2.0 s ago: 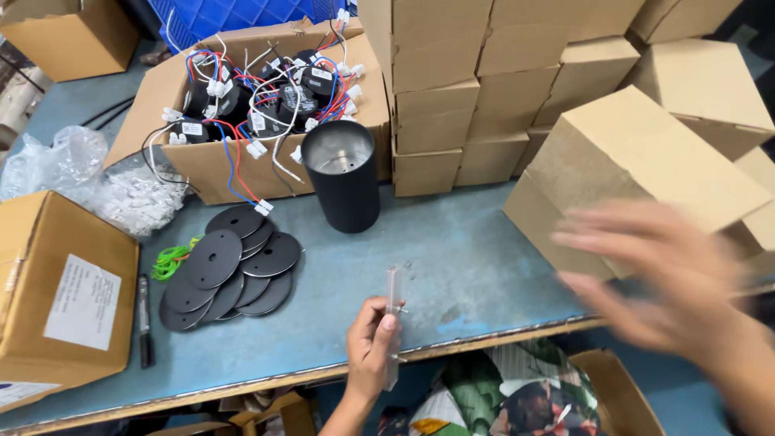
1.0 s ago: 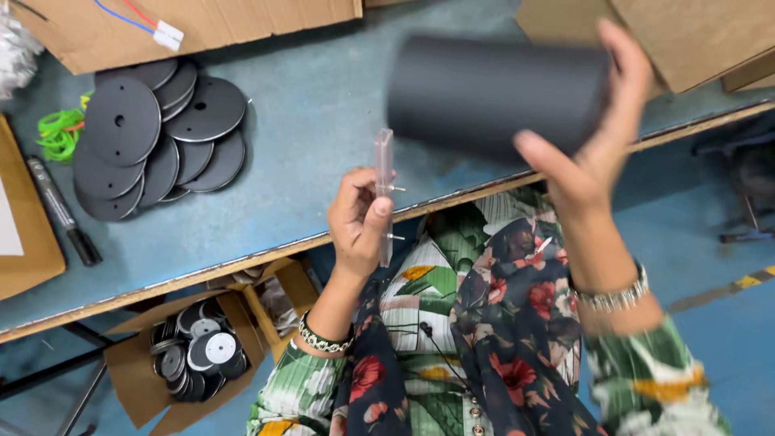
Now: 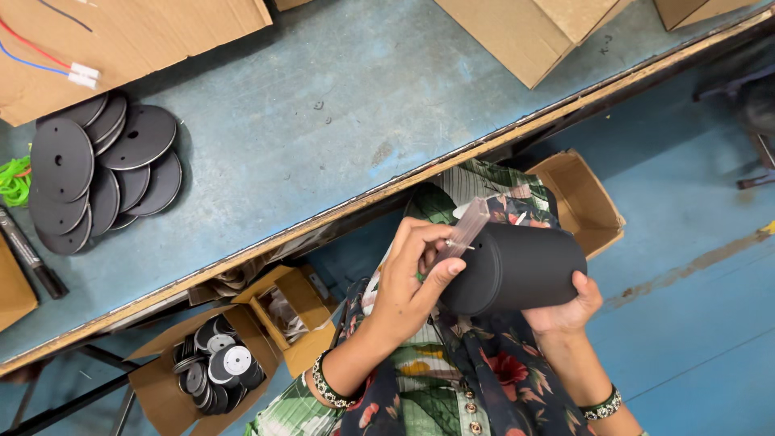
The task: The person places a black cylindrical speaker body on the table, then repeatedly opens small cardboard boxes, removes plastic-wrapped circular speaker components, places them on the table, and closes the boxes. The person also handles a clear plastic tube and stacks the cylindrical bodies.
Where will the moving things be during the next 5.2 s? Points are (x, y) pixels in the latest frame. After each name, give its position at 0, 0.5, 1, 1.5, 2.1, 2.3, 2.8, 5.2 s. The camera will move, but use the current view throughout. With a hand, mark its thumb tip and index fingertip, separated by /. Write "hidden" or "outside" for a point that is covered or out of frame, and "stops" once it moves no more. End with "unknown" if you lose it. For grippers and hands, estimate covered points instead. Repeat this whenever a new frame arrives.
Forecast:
black cylindrical speaker body: (521, 266) (515, 273) (507, 288) (489, 286) (489, 314) (510, 329) (544, 280) outside
clear plastic tube tool with pins: (451, 248) (451, 254) (460, 289) (454, 316) (400, 292) (386, 296) (1, 228) hidden
black round end disc: (473, 271) (462, 279) (479, 304) (465, 296) (413, 264) (408, 281) outside hidden
left hand: (460, 262)/(451, 232) (464, 266)/(451, 233) (423, 309)/(471, 296) (448, 328)/(455, 293) (417, 259)/(432, 252) (404, 267)/(423, 260) outside unknown
right hand: (580, 275)/(538, 227) (571, 278)/(537, 231) (543, 274)/(501, 251) (533, 276)/(496, 251) (523, 396)/(507, 339) (582, 376)/(556, 327) (604, 275)/(596, 265) outside

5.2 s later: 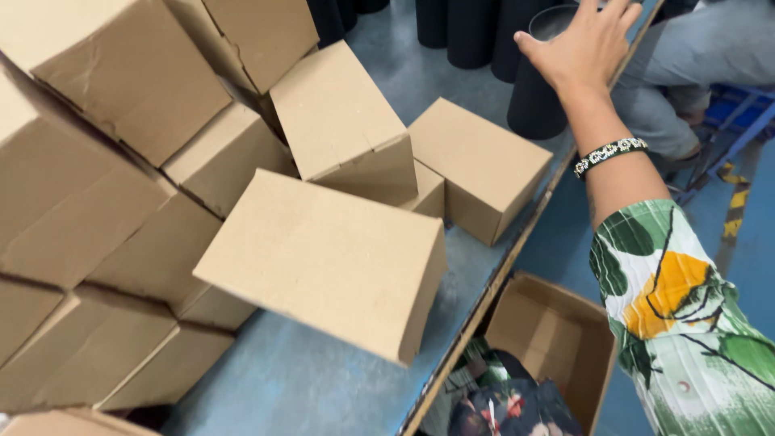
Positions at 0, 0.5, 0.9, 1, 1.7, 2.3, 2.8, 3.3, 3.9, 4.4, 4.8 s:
black cylindrical speaker body: (540, 82) (542, 72) (549, 64) (549, 64) (549, 64) hidden hidden hidden hidden hidden hidden
right hand: (529, 42)/(583, 2) (519, 28)/outside (524, 69)/(567, 25) (532, 104)/(578, 47) (456, 351)/(524, 288) (427, 413)/(452, 368) outside/(371, 425) outside/(378, 424) outside/(376, 425) outside/(378, 420) outside/(378, 417)

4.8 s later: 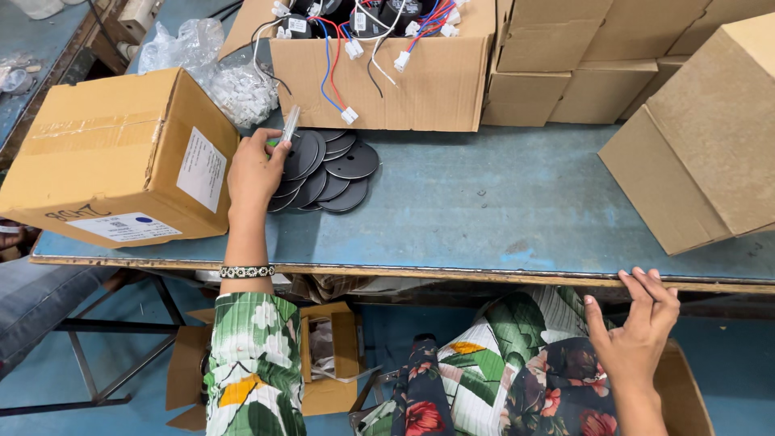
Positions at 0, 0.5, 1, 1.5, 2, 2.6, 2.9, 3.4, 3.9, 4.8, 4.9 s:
clear plastic tube tool with pins: (286, 139) (285, 140) (288, 142) (284, 160) stops
left hand: (286, 144)/(277, 137) (291, 147)/(275, 136) (289, 141)/(270, 131) (510, 394)/(504, 374) (488, 311)/(472, 305) (488, 305)/(489, 304) (493, 311)/(493, 310) (480, 300)/(475, 292) (442, 411)/(453, 402) outside outside
right hand: (589, 299)/(622, 276) (588, 299)/(622, 275) (589, 300)/(621, 276) (589, 298)/(622, 275) (629, 380)/(654, 367) outside outside outside outside outside outside

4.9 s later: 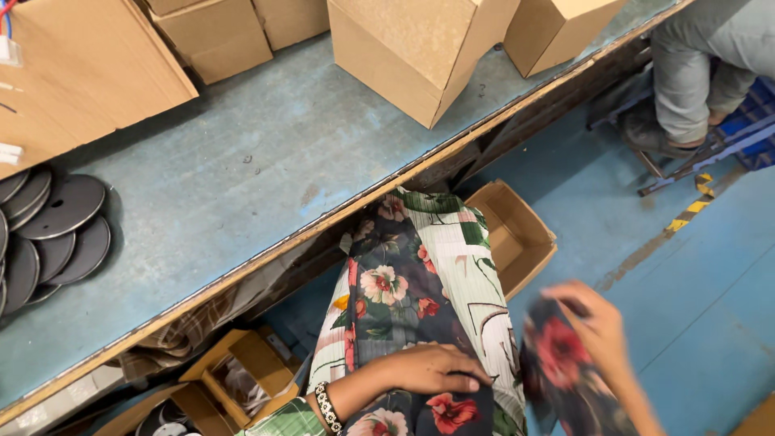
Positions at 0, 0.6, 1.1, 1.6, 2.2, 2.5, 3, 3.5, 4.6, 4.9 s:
small cardboard box: (418, 34) (418, 34) (418, 34) outside (435, 282) (406, 272) (402, 258) (398, 307) (387, 304) (382, 305)
left hand: (474, 388)/(488, 380) (372, 265)/(390, 258) (362, 250)/(377, 247) (404, 280)/(407, 268) (439, 347)/(453, 315) (430, 332)/(439, 291) (421, 309)/(390, 257) (400, 368)/(362, 261) (345, 310)/(354, 266) (370, 343)/(360, 286)
right hand: (546, 315)/(545, 302) (440, 374)/(431, 362) (458, 139)/(529, 53) (517, 81)/(616, 11) (487, 287)/(477, 275) (461, 266)/(460, 257) (440, 304)/(453, 230) (409, 353)/(374, 279) (400, 356)/(378, 291) (398, 355)/(374, 287)

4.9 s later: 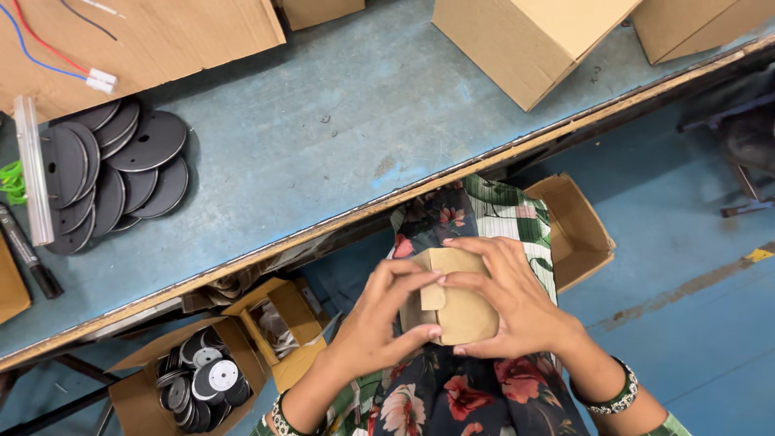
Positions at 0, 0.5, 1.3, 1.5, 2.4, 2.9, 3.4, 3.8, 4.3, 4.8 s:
small cardboard box: (446, 298) (443, 302) (446, 280) (447, 277) (444, 309) (440, 319) (428, 311) (429, 302) (432, 288) (413, 292)
black cylindrical speaker body: hidden hidden (417, 283) (417, 284) hidden hidden (426, 304) (430, 286) (430, 287) (423, 292)
left hand: (428, 334)/(425, 273) (418, 321)/(409, 292) (395, 300)/(385, 276) (394, 300)/(385, 279) (406, 325)/(412, 279) (408, 324)/(418, 275) (403, 229)/(416, 225) (444, 343)/(422, 293) (445, 359)/(453, 372) (432, 333)/(418, 318)
right hand: (455, 352)/(445, 280) (444, 365)/(428, 302) (581, 299)/(571, 214) (573, 268)/(557, 227) (451, 354)/(460, 261) (456, 357)/(461, 264) (474, 348)/(489, 260) (449, 347)/(454, 282) (467, 327)/(464, 291) (433, 338)/(444, 296)

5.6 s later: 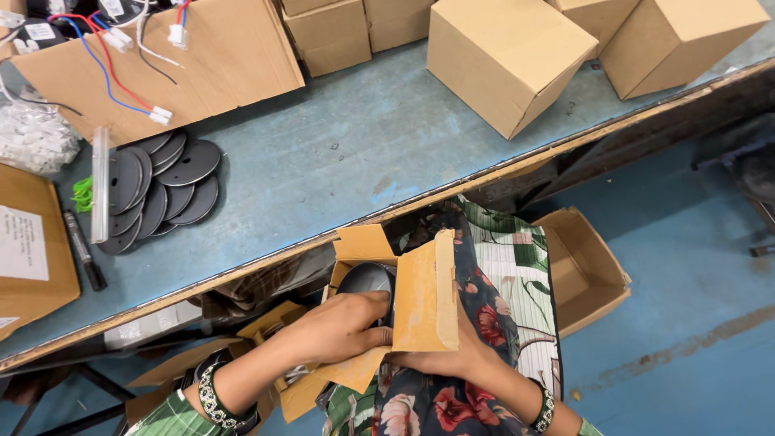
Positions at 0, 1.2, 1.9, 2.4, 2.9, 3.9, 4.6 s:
small cardboard box: (373, 309) (437, 314) (473, 302) (468, 306) (477, 303) (466, 307) (456, 305)
black cylindrical speaker body: (367, 291) (344, 264) (363, 281) (221, 113) (227, 101) stops
clear plastic bag: hidden (404, 292) (433, 309) (403, 308) (436, 305) (443, 312) (433, 295)
left hand: (390, 338)/(380, 323) (319, 299)/(287, 287) (350, 336)/(321, 315) (239, 116)/(211, 125) (413, 353)/(424, 304) (438, 351)/(453, 275) (446, 344)/(425, 263)
right hand: (390, 357)/(397, 312) (434, 351)/(427, 310) (444, 356)/(443, 275) (460, 362)/(442, 327) (460, 360)/(458, 344) (577, 347)/(568, 242) (572, 335)/(553, 244)

